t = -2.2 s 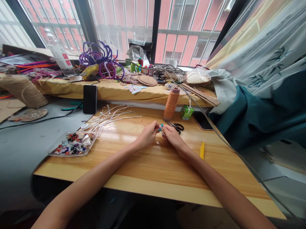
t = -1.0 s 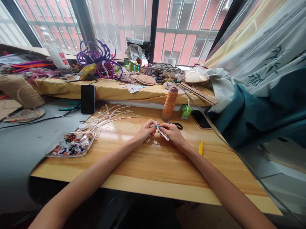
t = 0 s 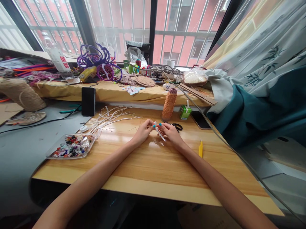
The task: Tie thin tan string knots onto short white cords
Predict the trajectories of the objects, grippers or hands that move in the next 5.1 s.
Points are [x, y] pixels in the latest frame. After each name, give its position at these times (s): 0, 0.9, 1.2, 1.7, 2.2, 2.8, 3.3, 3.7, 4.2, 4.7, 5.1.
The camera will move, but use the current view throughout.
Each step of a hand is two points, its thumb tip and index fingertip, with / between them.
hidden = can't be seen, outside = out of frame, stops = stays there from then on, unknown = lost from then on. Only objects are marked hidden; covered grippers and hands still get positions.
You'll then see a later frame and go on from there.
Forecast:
left hand: [157, 126]/[154, 127] [157, 128]/[159, 129] [157, 130]/[160, 129] [156, 131]/[158, 132] [155, 127]/[157, 127] [156, 128]/[157, 127] [156, 127]/[154, 126] [155, 127]/[157, 127] [158, 129]/[157, 133] [157, 128]/[156, 126] [155, 129]/[156, 129]

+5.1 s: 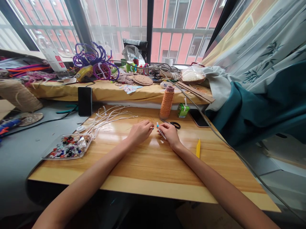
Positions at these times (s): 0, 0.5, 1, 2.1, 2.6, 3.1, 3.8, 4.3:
short white cords tied with tan string: [161, 132] [162, 132] [159, 131] [159, 132] [158, 131] [156, 128] [153, 128] [152, 128]
right hand: [159, 127]/[157, 128] [159, 127]/[158, 129] [157, 128]/[156, 129] [156, 127]/[155, 128] [156, 126]/[154, 128] [157, 126]/[154, 126] [157, 126]/[153, 122] [156, 128]/[152, 128]

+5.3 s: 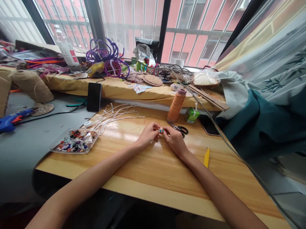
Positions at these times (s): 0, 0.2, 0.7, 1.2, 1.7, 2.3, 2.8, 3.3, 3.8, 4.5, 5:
short white cords tied with tan string: [161, 132] [161, 131] [164, 132] [171, 128] [163, 131] [163, 131] [162, 130] [162, 131] [162, 131] [158, 135] [160, 137]
bundle of white cords: [113, 116] [113, 116] [113, 116] [113, 116] [121, 112] [111, 111] [111, 112] [105, 109] [111, 116] [108, 111] [104, 88]
left hand: [160, 131]/[160, 128] [160, 132]/[160, 129] [160, 134]/[159, 130] [162, 140]/[165, 134] [117, 116]/[119, 111] [108, 106]/[107, 107] [105, 112]/[105, 111] [100, 105]/[98, 105] [108, 117]/[110, 114] [106, 110]/[107, 109] [97, 87]/[100, 93]
right hand: [164, 131]/[161, 131] [165, 131]/[161, 132] [168, 128]/[166, 129] [174, 125]/[171, 125] [167, 130]/[164, 128] [166, 130]/[164, 128] [166, 130]/[164, 129] [165, 130]/[164, 129] [165, 131]/[163, 129] [160, 138]/[158, 136] [141, 146]/[137, 146]

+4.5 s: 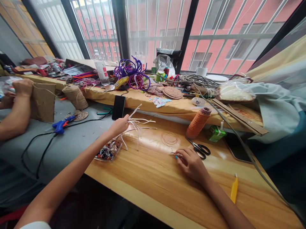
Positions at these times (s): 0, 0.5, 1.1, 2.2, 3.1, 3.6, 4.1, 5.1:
bundle of white cords: [130, 123] [130, 107] [124, 131] [144, 166] [144, 169] [143, 169] [142, 167] [167, 166]
left hand: [128, 122]/[129, 121] [124, 105]/[126, 110] [120, 133]/[122, 132] [130, 128]/[131, 128] [146, 130]/[139, 134] [132, 100]/[132, 100] [104, 106]/[109, 100] [154, 152]/[167, 145]
right hand: [178, 158]/[176, 155] [161, 168]/[156, 166] unknown

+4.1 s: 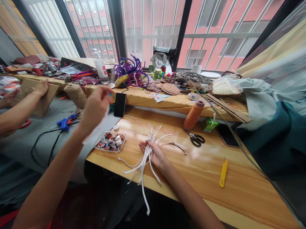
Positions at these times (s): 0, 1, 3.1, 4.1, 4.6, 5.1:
bundle of white cords: [147, 155] [169, 147] [226, 191] [216, 142] stops
left hand: [113, 100]/[116, 95] [158, 139]/[168, 133] [210, 180]/[203, 177] [207, 135]/[212, 134] [147, 149]/[150, 137] [112, 155]/[113, 139]

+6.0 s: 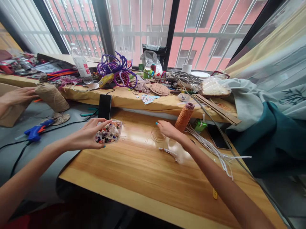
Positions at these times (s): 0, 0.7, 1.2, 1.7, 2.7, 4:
clear plastic box of beads: [108, 132] [100, 134] [94, 136] [120, 114] [142, 121] [142, 121]
right hand: [158, 125]/[157, 126] [131, 113]/[132, 112] [134, 118]/[137, 116] [109, 130]/[116, 121] [170, 162]/[166, 150] [174, 150]/[169, 150]

